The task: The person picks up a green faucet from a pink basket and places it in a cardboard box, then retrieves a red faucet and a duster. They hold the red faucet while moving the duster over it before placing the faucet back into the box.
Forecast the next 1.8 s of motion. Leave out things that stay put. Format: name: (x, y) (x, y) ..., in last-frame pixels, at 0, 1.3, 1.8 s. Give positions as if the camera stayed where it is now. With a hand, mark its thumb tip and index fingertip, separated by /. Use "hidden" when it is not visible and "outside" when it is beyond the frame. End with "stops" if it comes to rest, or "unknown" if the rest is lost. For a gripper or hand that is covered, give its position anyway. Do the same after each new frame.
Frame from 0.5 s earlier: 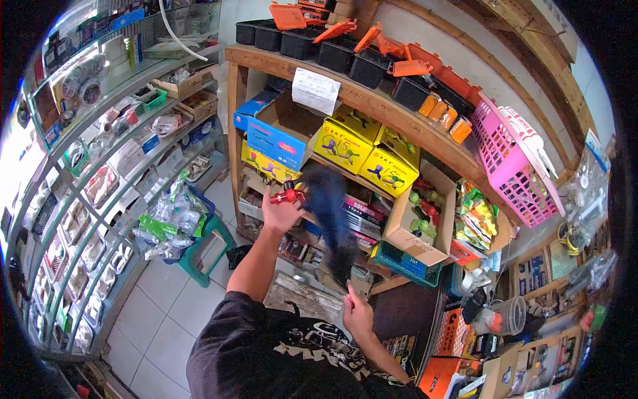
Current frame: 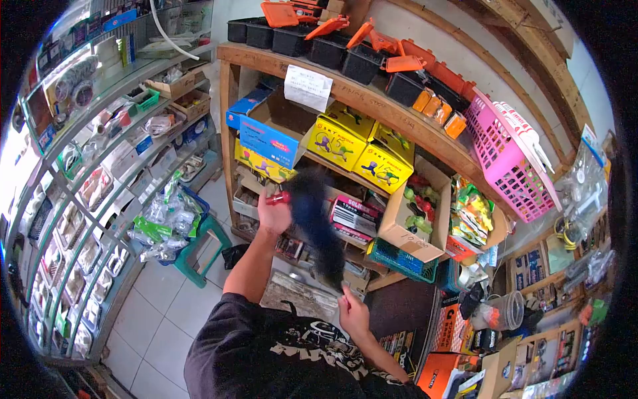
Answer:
black and blue feather duster: (318, 227) (333, 222) (334, 223)
right hand: (341, 301)/(342, 284) (354, 297)/(357, 280) (349, 297)/(351, 280)

